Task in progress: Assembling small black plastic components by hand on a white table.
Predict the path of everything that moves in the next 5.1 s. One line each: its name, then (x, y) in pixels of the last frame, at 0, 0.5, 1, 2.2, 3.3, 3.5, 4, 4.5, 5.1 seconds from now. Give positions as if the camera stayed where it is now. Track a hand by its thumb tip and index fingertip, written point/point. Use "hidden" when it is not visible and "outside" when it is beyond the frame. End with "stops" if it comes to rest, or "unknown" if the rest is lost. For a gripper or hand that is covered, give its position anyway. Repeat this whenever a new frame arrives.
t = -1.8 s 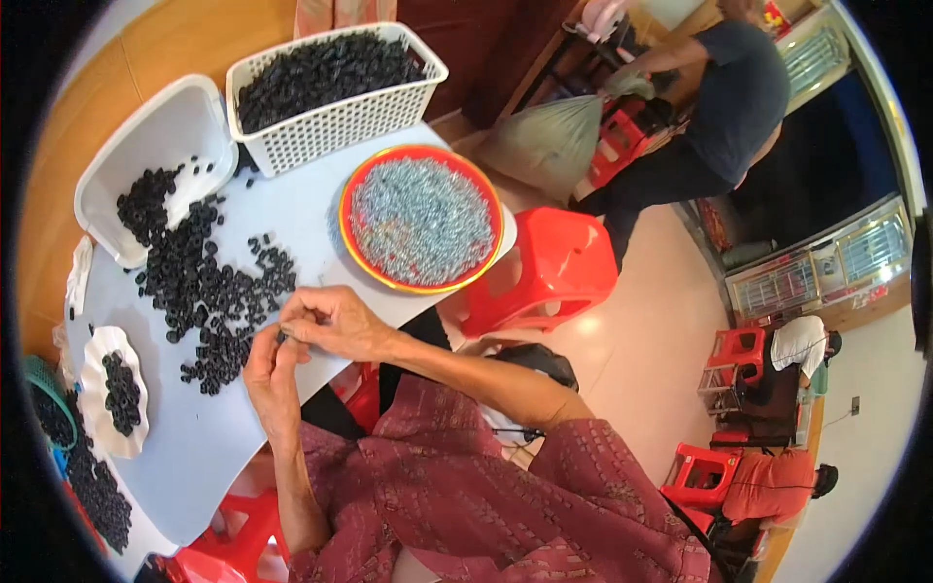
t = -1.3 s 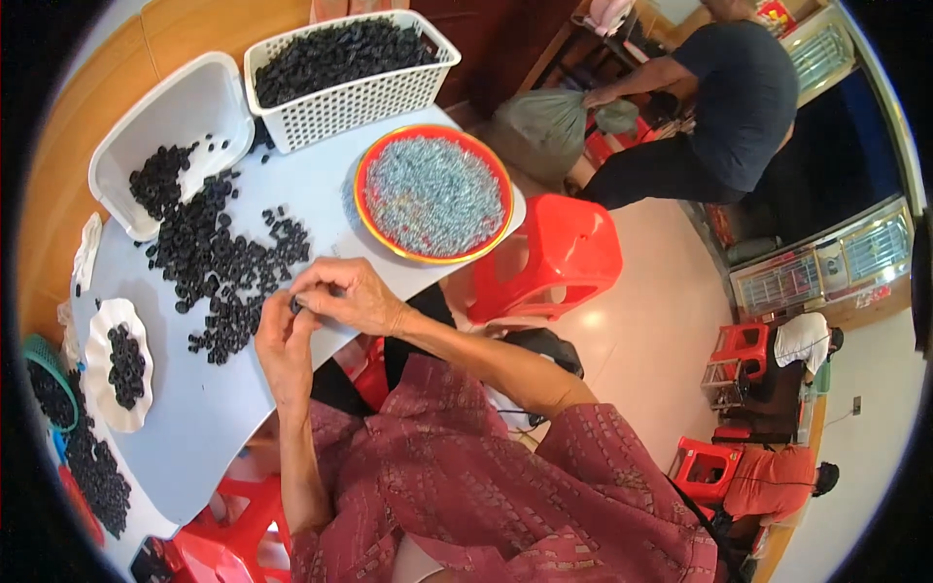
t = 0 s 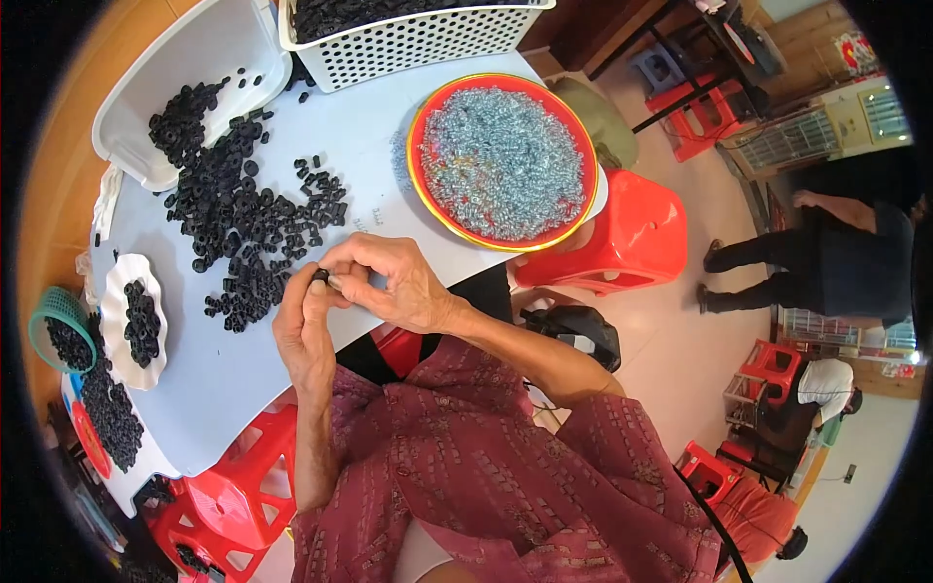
black plastic ring housing: (321, 275) (328, 275) (336, 271) (314, 277) (338, 262) (333, 268) (341, 267) stops
left hand: (314, 285)/(320, 266) (330, 285)/(335, 265) (335, 284)/(340, 266) (310, 286)/(319, 267) (334, 274)/(341, 254) (328, 281)/(334, 261) (333, 277)/(349, 264) (331, 277)/(348, 257) (336, 275)/(355, 270)
right hand: (343, 285)/(327, 268) (345, 271)/(336, 262) (332, 150)/(319, 143) (341, 252)/(331, 236) (365, 249)/(353, 241) (356, 251)/(347, 239) stops

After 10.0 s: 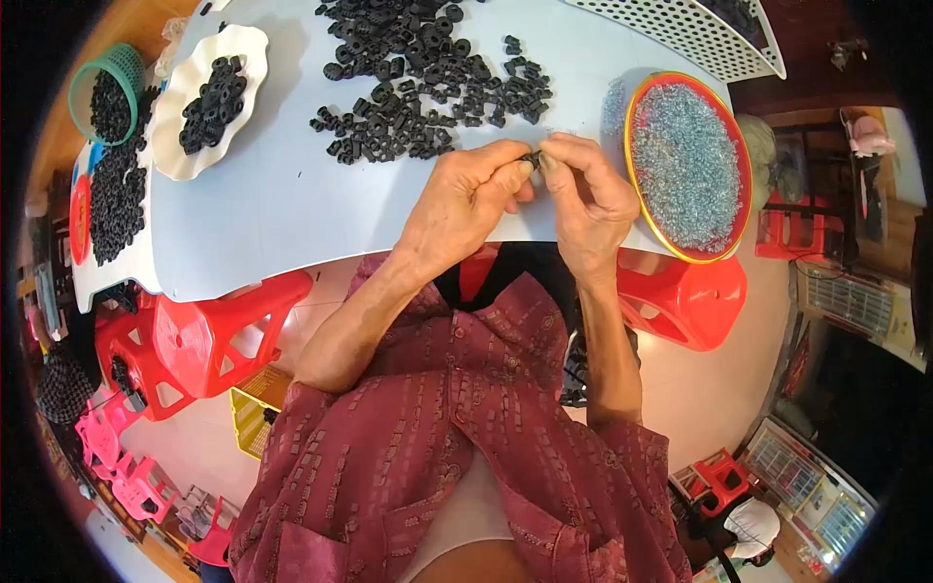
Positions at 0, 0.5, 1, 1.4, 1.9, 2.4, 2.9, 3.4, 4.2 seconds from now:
black plastic ring housing: (531, 160) (533, 158) (533, 153) (529, 162) (530, 161) (566, 117) hidden hidden hidden
black plastic ring housing: hidden hidden hidden hidden hidden hidden hidden (472, 53) (501, 109)
left hand: (523, 168)/(534, 175) (521, 159)/(538, 170) (513, 150)/(532, 163) (510, 155)/(513, 184) (511, 152)/(520, 185) (499, 141)/(514, 173) (498, 161)/(508, 187) (505, 163)/(517, 187) (479, 167)/(494, 176)
right hand: (547, 160)/(549, 146) (549, 158)/(549, 142) (517, 174)/(531, 125) (515, 178)/(526, 136) (517, 179)/(527, 139) (548, 133)/(559, 102) outside (488, 60)/(485, 46) (508, 123)/(501, 102)

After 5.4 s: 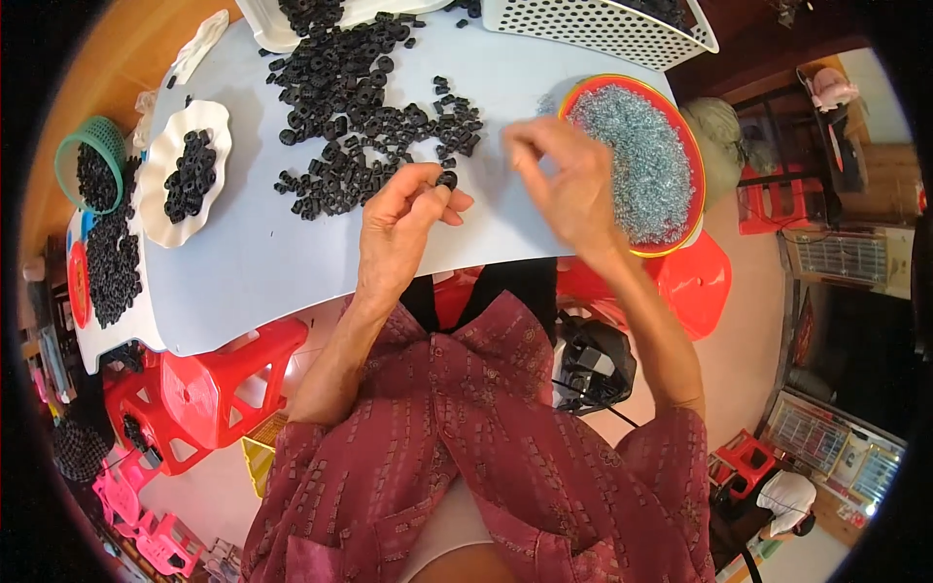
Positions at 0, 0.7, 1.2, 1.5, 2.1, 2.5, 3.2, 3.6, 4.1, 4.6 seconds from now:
small black plastic plunger: hidden hidden hidden hidden hidden hidden (451, 80) (443, 159) (451, 171) (454, 174)
right hand: (518, 146)/(514, 137) (537, 94)/(533, 88) (517, 185)/(505, 160) (503, 171)/(499, 153) (470, 168)/(465, 155) (466, 172)/(459, 162) (455, 85)/(456, 76) (456, 161)/(446, 147) (463, 168)/(455, 155) (467, 177)/(456, 166)

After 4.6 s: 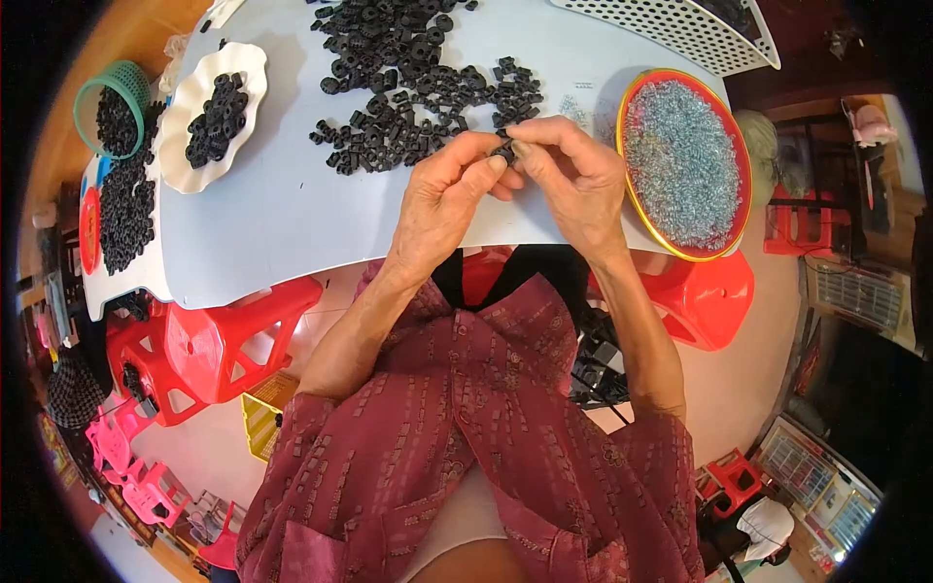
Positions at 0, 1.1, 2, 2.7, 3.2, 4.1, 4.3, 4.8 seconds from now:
black plastic ring housing: (503, 154) (497, 152) (507, 159) (497, 130) hidden hidden hidden hidden
left hand: (496, 161)/(509, 153) (491, 160)/(507, 159) (485, 152)/(497, 179) (472, 142)/(504, 179) (476, 156)/(511, 178) (487, 157)/(505, 177) (492, 161)/(508, 174) (493, 163)/(512, 175)
right hand: (522, 149)/(512, 136) (513, 167)/(506, 134) (498, 174)/(503, 136) (507, 151)/(500, 103) outside (533, 84)/(524, 66) (508, 72)/(499, 59) (463, 83)/(460, 63)

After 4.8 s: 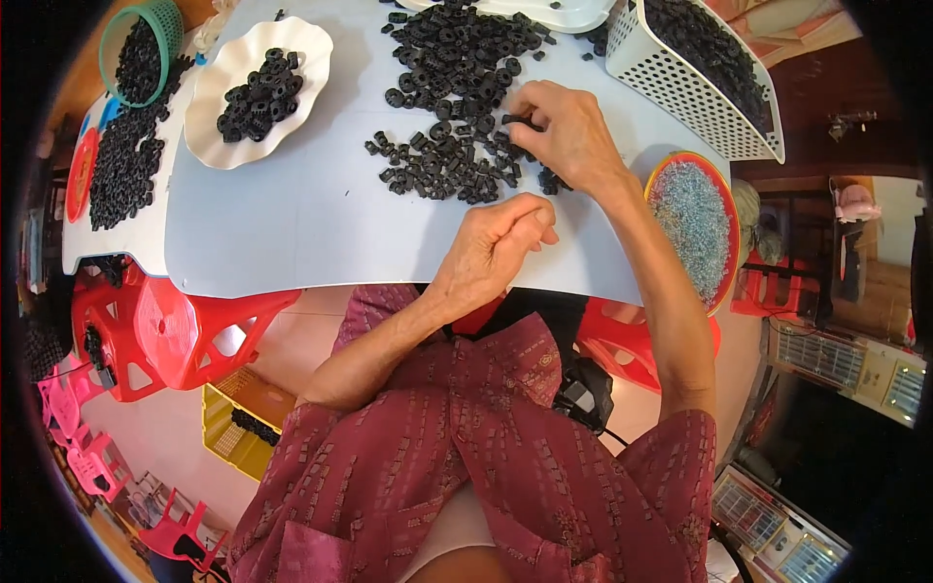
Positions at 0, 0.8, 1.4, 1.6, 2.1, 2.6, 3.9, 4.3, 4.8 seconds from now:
black plastic ring housing: (513, 121) (538, 202) (538, 205) stops
small metal spring: hidden hidden hidden hidden (602, 164) (605, 156) (563, 201) (561, 204) (555, 210)
left hand: (539, 214)/(549, 226) (529, 201)/(540, 197) (535, 215)/(543, 201) (534, 216)/(541, 204) stops
right hand: (517, 128)/(518, 108) (562, 199)/(555, 178) (633, 164)/(632, 152) (620, 171)/(615, 161) (613, 171)/(610, 158) (616, 161)/(611, 151) (582, 213)/(586, 203) (581, 213)/(582, 206) (570, 218)/(568, 205)

